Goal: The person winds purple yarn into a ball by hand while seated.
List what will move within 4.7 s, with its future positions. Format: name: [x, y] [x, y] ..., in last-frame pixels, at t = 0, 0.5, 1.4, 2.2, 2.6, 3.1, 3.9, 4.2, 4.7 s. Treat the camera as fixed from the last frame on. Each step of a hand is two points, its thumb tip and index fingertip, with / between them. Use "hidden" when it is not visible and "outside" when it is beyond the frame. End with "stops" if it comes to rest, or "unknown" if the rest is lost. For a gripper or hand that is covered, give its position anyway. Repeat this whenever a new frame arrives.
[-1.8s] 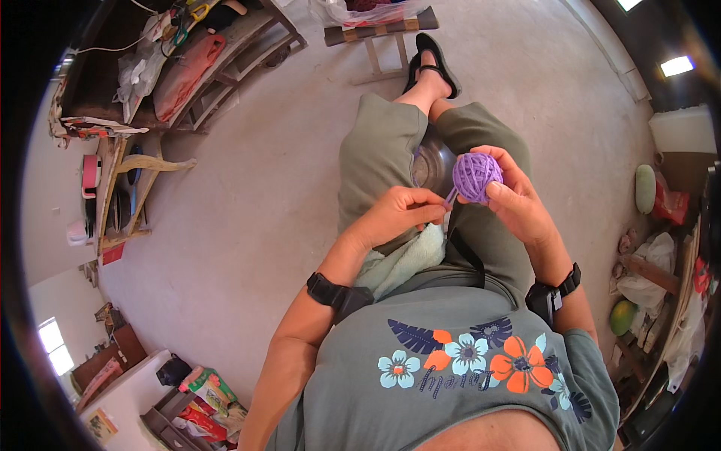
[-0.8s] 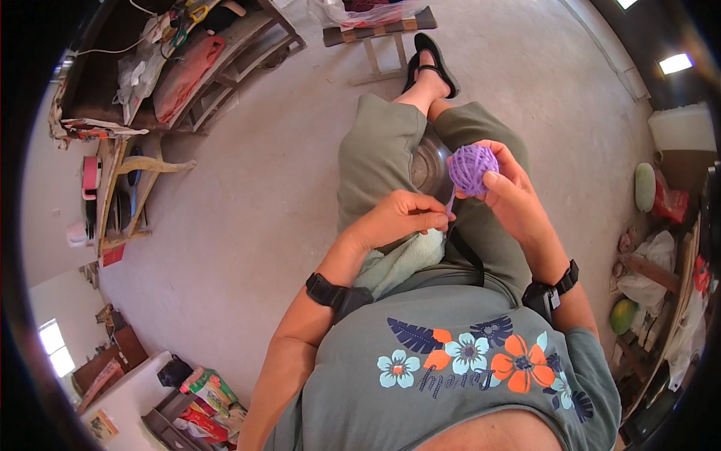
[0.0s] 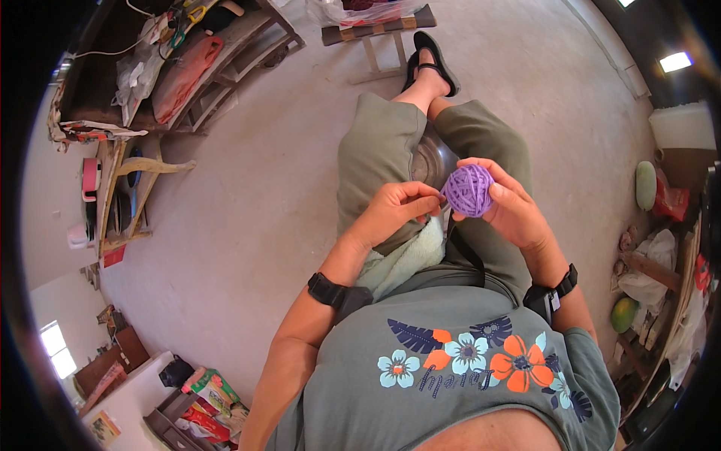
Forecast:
purple yarn ball: [470, 191] [456, 200] [460, 181] [466, 178] [455, 174] [451, 221] [442, 157] [434, 173] [449, 196]
left hand: [435, 203]/[442, 201] [437, 227]/[441, 228] [444, 227]/[448, 226] [437, 196]/[444, 197] [443, 212]/[449, 210] [430, 211]/[429, 209] [428, 211]/[430, 210] [425, 215]/[423, 214] [417, 200]/[420, 203]
right hand: [493, 181]/[463, 165] [450, 204]/[449, 182] [456, 190]/[459, 162] [483, 179]/[460, 149] [451, 178]/[455, 156] [445, 197]/[440, 210] [443, 153]/[438, 138] [428, 173]/[427, 160] [453, 169]/[428, 177]

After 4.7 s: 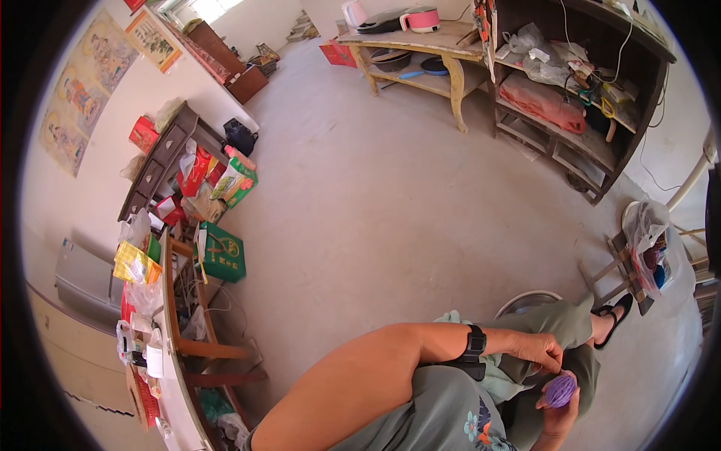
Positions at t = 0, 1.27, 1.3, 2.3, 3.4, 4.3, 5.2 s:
purple yarn ball: [560, 390] [612, 393] [606, 392] [563, 380] [563, 385] [566, 379] [576, 391]
left hand: [557, 373]/[551, 375] [556, 377]/[570, 367] [556, 377]/[572, 363] [552, 378]/[569, 373] [553, 375]/[561, 376] [549, 385]/[544, 386] [562, 373]/[558, 376]
right hand: [580, 385]/[566, 371] [623, 411]/[626, 375] [618, 404]/[620, 372] [578, 382]/[567, 369] [572, 393]/[568, 374] [572, 380]/[572, 373] [581, 402]/[584, 378]

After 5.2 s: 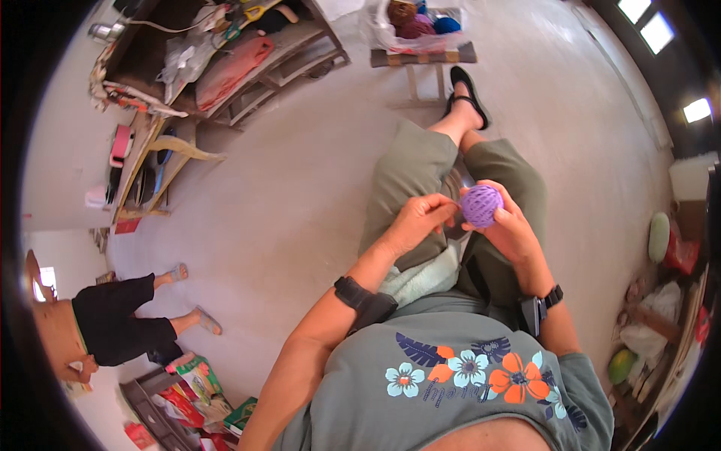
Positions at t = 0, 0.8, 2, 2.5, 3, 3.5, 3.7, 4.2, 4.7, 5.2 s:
purple yarn ball: [481, 206] [467, 242] [488, 198] [483, 199] [469, 218] [481, 228] [488, 206] [469, 229] [481, 215] [474, 210]
left hand: [453, 209]/[457, 211] [457, 226]/[456, 229] [465, 220]/[467, 222] [466, 222]/[469, 224] [458, 226]/[461, 230] [455, 216]/[460, 218] [457, 219]/[464, 220] [451, 228]/[452, 229] [453, 215]/[460, 216] [453, 231]/[456, 232]
right hand: [499, 208]/[476, 185] [469, 228]/[459, 230] [503, 184]/[478, 190] [497, 192]/[478, 188] [465, 213]/[467, 204] [498, 217]/[470, 208] [507, 203]/[485, 182] [466, 224]/[468, 213] [498, 210]/[477, 193] [466, 215]/[473, 195]

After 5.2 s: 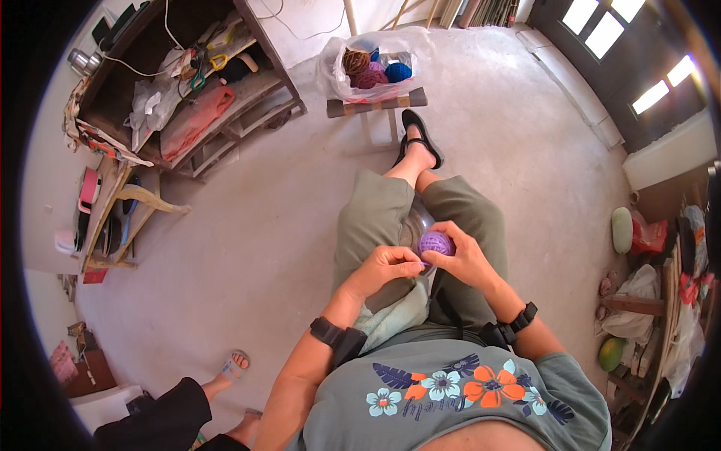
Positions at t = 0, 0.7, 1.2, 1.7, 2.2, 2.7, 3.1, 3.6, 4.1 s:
purple yarn ball: [436, 247] [452, 230] [433, 267] [447, 246] [433, 259] [441, 257] [438, 242] [428, 287] [450, 233]
left hand: [418, 268]/[422, 269] [420, 262]/[426, 261] [418, 264]/[420, 267] [420, 257]/[425, 258] [417, 268]/[419, 272] [416, 252]/[422, 255] [424, 279]/[429, 276] [418, 262]/[418, 264] [413, 253]/[424, 250]
right hand: [429, 252]/[434, 233] [466, 230]/[448, 212] [430, 262]/[428, 256] [462, 243]/[441, 225] [427, 261]/[430, 244] [454, 252]/[434, 242] [433, 255]/[439, 225] [428, 282]/[421, 271] [460, 242]/[455, 216]

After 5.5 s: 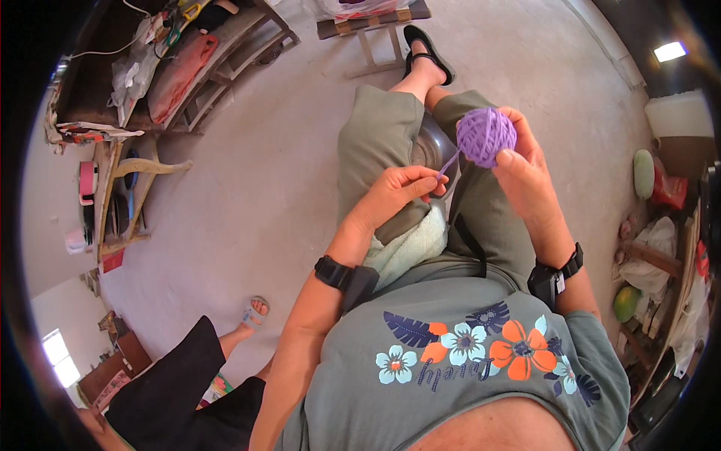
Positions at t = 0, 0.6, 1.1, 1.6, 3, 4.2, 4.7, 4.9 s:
purple yarn ball: [486, 138] [452, 224] [457, 176] [457, 172] [400, 175] [390, 188] stops
left hand: [435, 183]/[444, 184] [435, 192]/[434, 194] [436, 193]/[443, 192] [443, 226]/[452, 222] [391, 204]/[379, 153] [365, 230]/[362, 158] [360, 223]/[359, 159] [358, 224]/[359, 158]
right hand: [496, 152]/[487, 114] [457, 215]/[439, 205] [464, 200]/[458, 148] [452, 196]/[458, 151] outside/[294, 402] outside outside outside

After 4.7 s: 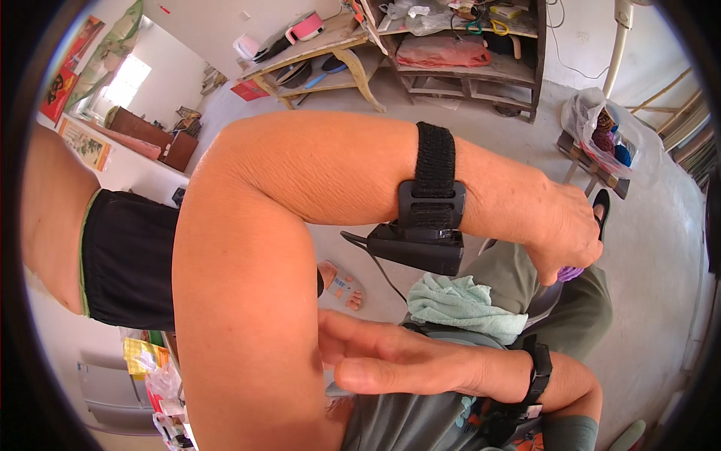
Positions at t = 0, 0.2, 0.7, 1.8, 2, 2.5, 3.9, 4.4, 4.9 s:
purple yarn ball: [569, 271] [568, 271] [568, 271] [590, 250] [592, 255] [591, 259] [559, 256] [562, 299] [567, 298]
left hand: [541, 271]/[566, 243] [541, 271]/[567, 243] [541, 269]/[568, 245] [564, 265]/[585, 234] [570, 267]/[588, 235] [572, 265]/[599, 237] [550, 281]/[576, 244] [555, 316]/[568, 288] [562, 312]/[573, 291]
right hand: [341, 372]/[286, 310] [327, 392]/[284, 352] [350, 375]/[296, 331] [449, 252]/[378, 256] [398, 311]/[372, 295] [330, 363]/[278, 286] [547, 311]/[532, 314] [562, 300]/[562, 290] [570, 298]/[566, 292]

